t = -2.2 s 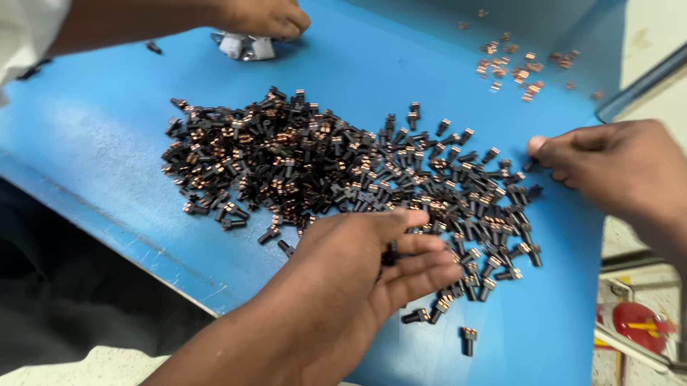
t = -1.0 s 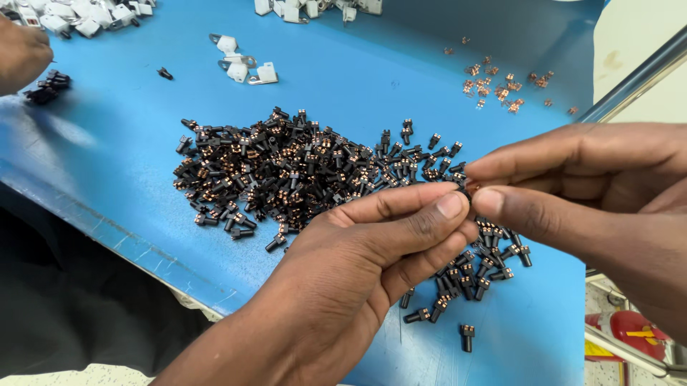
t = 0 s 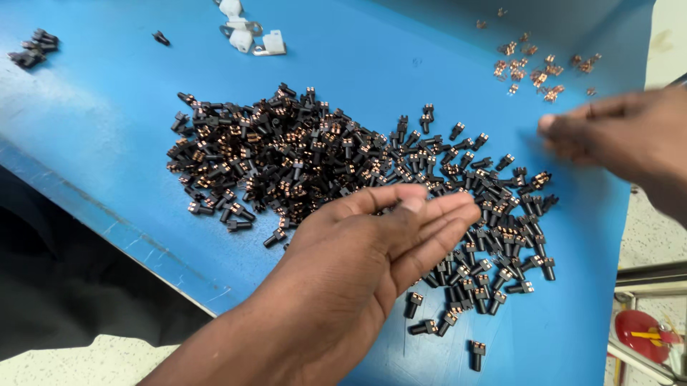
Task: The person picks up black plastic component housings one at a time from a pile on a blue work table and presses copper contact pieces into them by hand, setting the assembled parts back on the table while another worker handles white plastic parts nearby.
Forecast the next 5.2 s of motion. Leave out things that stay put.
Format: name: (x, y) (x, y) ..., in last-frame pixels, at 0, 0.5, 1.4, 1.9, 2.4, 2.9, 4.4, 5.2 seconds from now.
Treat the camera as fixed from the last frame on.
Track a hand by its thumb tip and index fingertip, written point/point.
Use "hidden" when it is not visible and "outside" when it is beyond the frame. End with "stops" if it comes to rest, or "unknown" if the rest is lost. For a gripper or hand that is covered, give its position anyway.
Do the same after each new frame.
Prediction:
small copper contact: hidden (538, 74) (502, 203) hidden hidden hidden hidden hidden
small copper contact: hidden hidden hidden hidden hidden hidden (536, 124) (559, 154)
left hand: (408, 205)/(419, 202) (443, 169)/(463, 178) (477, 220)/(495, 206) (469, 214)/(486, 217) unknown
right hand: (546, 126)/(556, 137) (535, 81)/(537, 98) (545, 189)/(493, 190) (527, 202)/(516, 193) (558, 146)/(546, 154) (613, 49)/(600, 37) (542, 130)/(551, 124) (610, 142)/(555, 141)

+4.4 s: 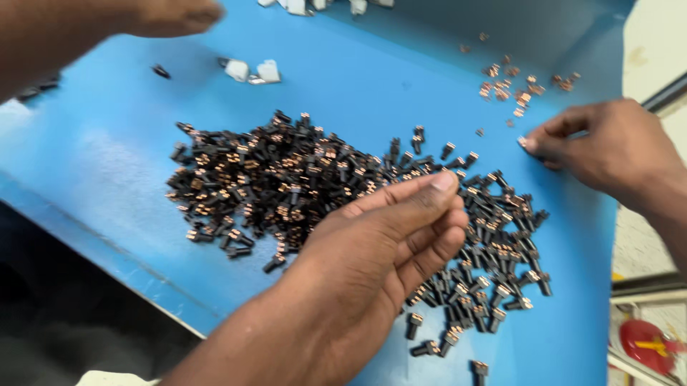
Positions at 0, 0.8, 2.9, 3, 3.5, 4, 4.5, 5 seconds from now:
handful of black plastic housings: hidden hidden hidden hidden hidden hidden (398, 261) (411, 276)
small copper contact: (523, 142) (542, 178) hidden hidden hidden hidden hidden hidden
left hand: (443, 185)/(449, 195) (500, 203)/(515, 184) (222, 56)/(233, 15) (223, 81)/(249, 46) (230, 33)/outside unknown
right hand: (529, 147)/(538, 141) (588, 166)/(538, 165) (547, 150)/(531, 166) (544, 160)/(538, 171) (540, 156)/(535, 168) (544, 157)/(535, 170) (583, 143)/(569, 151) (466, 284)/(453, 252)

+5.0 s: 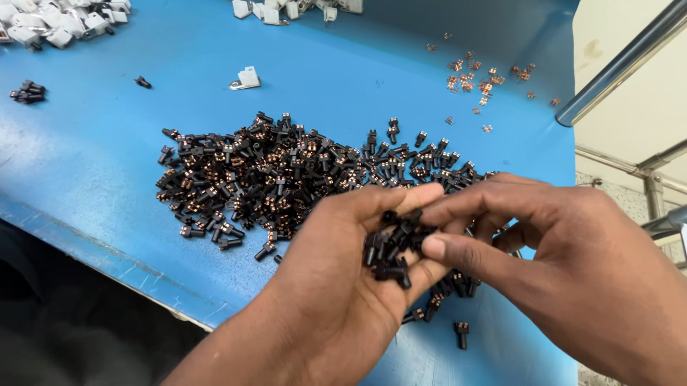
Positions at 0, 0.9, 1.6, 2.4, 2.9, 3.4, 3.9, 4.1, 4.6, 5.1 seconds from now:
handful of black plastic housings: (393, 247) (367, 255) (409, 265) (393, 271) (389, 274) (386, 270) (380, 262) (381, 260) (374, 240) (384, 266)
black plastic housing: hidden hidden (471, 175) (466, 205) (462, 207) (457, 200) (457, 180) hidden hidden hidden
small copper contact: hidden hidden (488, 175) (477, 203) (473, 208) (462, 202) hidden hidden hidden hidden
small copper contact: (487, 128) (487, 128) (487, 128) (487, 128) (487, 128) (487, 128) (487, 128) (490, 127) (496, 125) (475, 193)
left hand: (396, 190)/(431, 197) (388, 196)/(397, 207) (444, 193)/(470, 185) (437, 210)/(458, 208) (438, 210)/(454, 211) (431, 206)/(445, 207) (395, 217)/(423, 225) (385, 211)/(413, 212) (369, 196)/(399, 217) (405, 198)/(427, 201)
right hand: (442, 249)/(429, 224) (446, 125)/(455, 112) (525, 164)/(485, 167) (502, 187)/(482, 198) (500, 187)/(480, 199) (496, 194)/(465, 189) (475, 178)/(477, 176) (473, 144)/(478, 144) (497, 125)/(506, 125) (494, 197)/(492, 189)

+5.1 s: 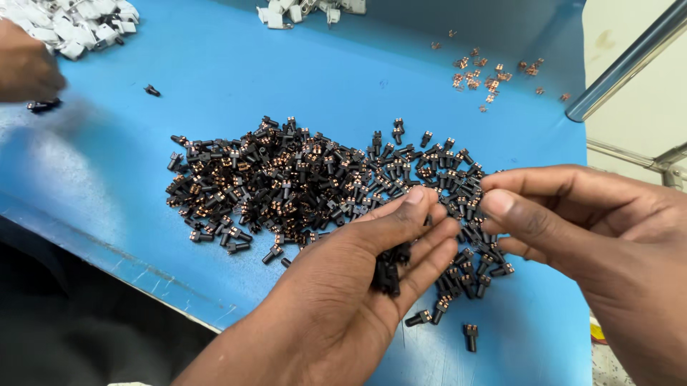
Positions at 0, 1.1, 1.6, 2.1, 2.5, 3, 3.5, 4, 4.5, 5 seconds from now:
handful of black plastic housings: (391, 268) (421, 270) (409, 249) (395, 252) (405, 263) (400, 236) (399, 244) (396, 272) (383, 253) (403, 254)
black plastic housing: (428, 219) (461, 176) hidden hidden hidden hidden hidden hidden hidden hidden
black plastic housing: hidden hidden hidden hidden (451, 190) (475, 194) (489, 223) (453, 191) (492, 158) hidden
small copper contact: (483, 109) (483, 109) (483, 109) (499, 126) (499, 193) (488, 188) (498, 223) hidden hidden hidden
left hand: (410, 200)/(433, 203) (428, 192)/(470, 217) (404, 193)/(430, 207) (427, 188)/(430, 206) (429, 193)/(456, 185) (455, 210)/(474, 204) (469, 232)/(484, 223) (435, 207)/(451, 202) (390, 196)/(414, 202) (395, 201)/(424, 214)
right hand: (501, 197)/(499, 189) (491, 168)/(481, 171) (493, 115)/(495, 108) (517, 123)/(510, 129) (533, 198)/(514, 199) (522, 181)/(510, 181) (532, 214)/(520, 198) (504, 201)/(483, 179) (514, 159)/(508, 157) (495, 103)/(497, 93)

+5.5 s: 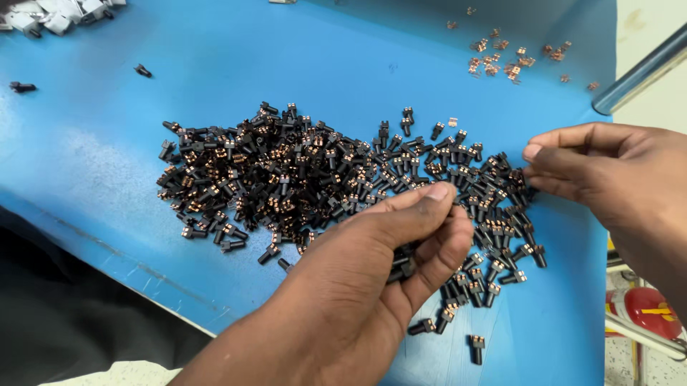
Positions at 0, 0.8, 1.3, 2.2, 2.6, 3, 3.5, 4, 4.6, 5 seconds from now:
handful of black plastic housings: (401, 264) (384, 266) (376, 288) (361, 243) (369, 254) (360, 252) (372, 241) (363, 278) (390, 299) (381, 305)
black plastic housing: hidden hidden (478, 212) (435, 134) hidden hidden hidden hidden hidden hidden
small copper contact: hidden (479, 97) (487, 209) hidden hidden hidden hidden hidden hidden hidden
black plastic housing: hidden hidden hidden hidden hidden hidden (430, 171) (428, 207) (469, 214) (466, 229)
small copper contact: hidden hidden hidden hidden hidden hidden (500, 77) (471, 213) (480, 206) (479, 223)
left hand: (433, 193)/(452, 201) (417, 184)/(439, 189) (439, 225)/(461, 217) (359, 184)/(395, 189) (386, 175)/(414, 188) (369, 161)/(376, 207) (404, 159)/(424, 180) (396, 200)/(418, 209) (438, 216)/(474, 225) (430, 221)/(466, 231)
right hand: (539, 146)/(540, 149) (487, 102)/(478, 107) (508, 185)/(490, 193) (438, 129)/(434, 117) (431, 191)/(429, 177) (482, 75)/(492, 72) (509, 73)/(508, 75) (508, 210)/(484, 197) (511, 189)/(468, 190) (496, 199)/(455, 209)

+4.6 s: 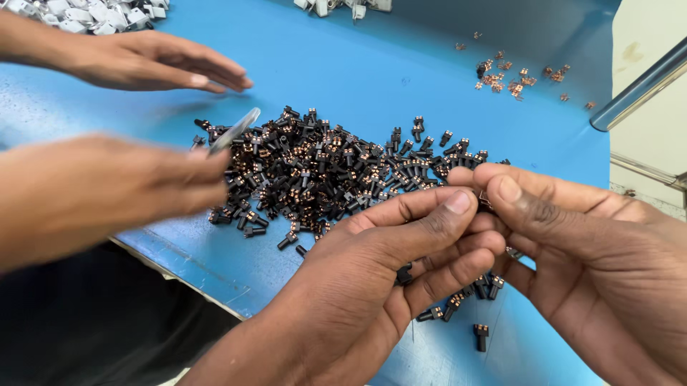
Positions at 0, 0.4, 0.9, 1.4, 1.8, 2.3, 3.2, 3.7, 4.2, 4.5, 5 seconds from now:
handful of black plastic housings: (404, 273) (395, 278) (401, 273) (392, 277) (396, 272) (397, 271) (399, 271) (395, 262) (395, 265) (400, 254) (396, 260)
small copper contact: (485, 199) (485, 214) (491, 197) (482, 205) (487, 203) (490, 203) (483, 209) hidden hidden hidden hidden
left hand: (449, 197)/(480, 208) (442, 202)/(473, 214) (448, 196)/(479, 203) (444, 205)/(473, 212) (450, 201)/(478, 211) (455, 199)/(485, 210) (449, 204)/(477, 219) (434, 198)/(459, 204) (435, 201)/(457, 212) (432, 193)/(455, 200) (423, 199)/(449, 213)
right hand: (514, 182)/(474, 186) (501, 191)/(462, 202) (518, 179)/(482, 201) (504, 185)/(468, 208) (509, 181)/(472, 211) (517, 185)/(476, 213) (509, 195)/(481, 219) (478, 193)/(463, 188) (468, 201)/(461, 186) (460, 201)/(448, 180) (461, 209)/(455, 197)

